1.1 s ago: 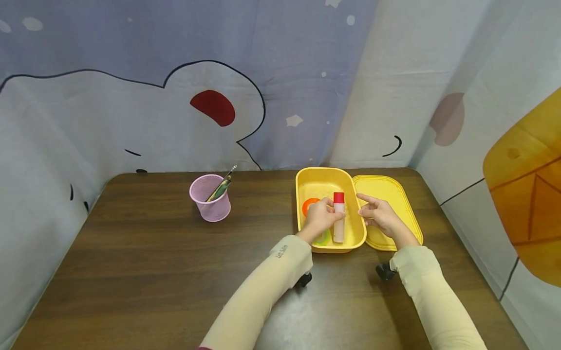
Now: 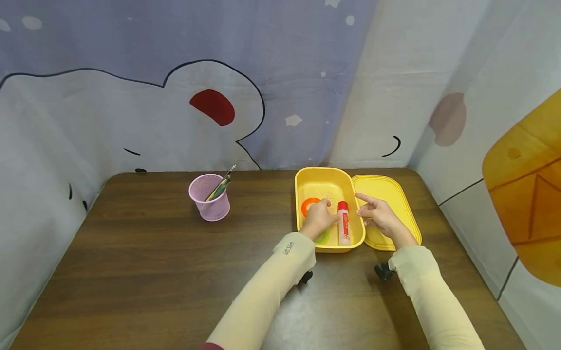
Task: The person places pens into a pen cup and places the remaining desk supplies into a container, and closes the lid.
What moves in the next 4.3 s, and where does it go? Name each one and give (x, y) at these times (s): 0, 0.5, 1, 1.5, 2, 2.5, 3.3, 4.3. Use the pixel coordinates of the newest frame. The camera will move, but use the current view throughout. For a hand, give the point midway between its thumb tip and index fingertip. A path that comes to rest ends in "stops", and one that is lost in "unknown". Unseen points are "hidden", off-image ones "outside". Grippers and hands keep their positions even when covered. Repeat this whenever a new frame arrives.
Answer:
left hand: (331, 210) (330, 200) (318, 189) (295, 187) (295, 193) stops
right hand: (352, 203) (369, 202) (392, 207) (405, 211) (411, 219) (412, 225) stops

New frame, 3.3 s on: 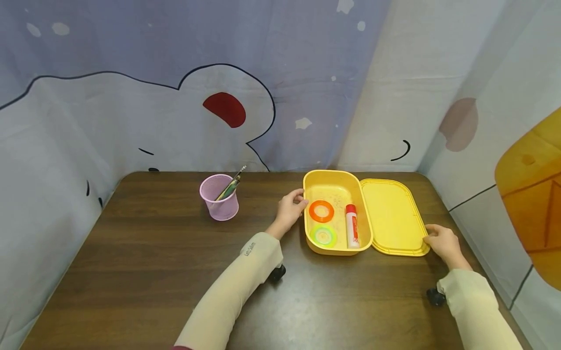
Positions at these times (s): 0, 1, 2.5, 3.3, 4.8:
yellow plastic container lid: (394, 216) (393, 216) (399, 211) (403, 197) (382, 190)
right hand: (421, 232) (421, 233) (431, 220) (437, 204) (403, 194)

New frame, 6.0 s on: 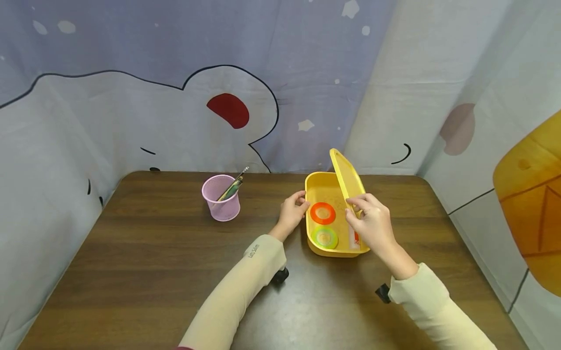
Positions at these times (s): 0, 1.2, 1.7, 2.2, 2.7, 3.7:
yellow plastic container lid: (349, 189) (344, 207) (342, 209) stops
right hand: (343, 206) (313, 222) (309, 225) (306, 224) (308, 223) (356, 209)

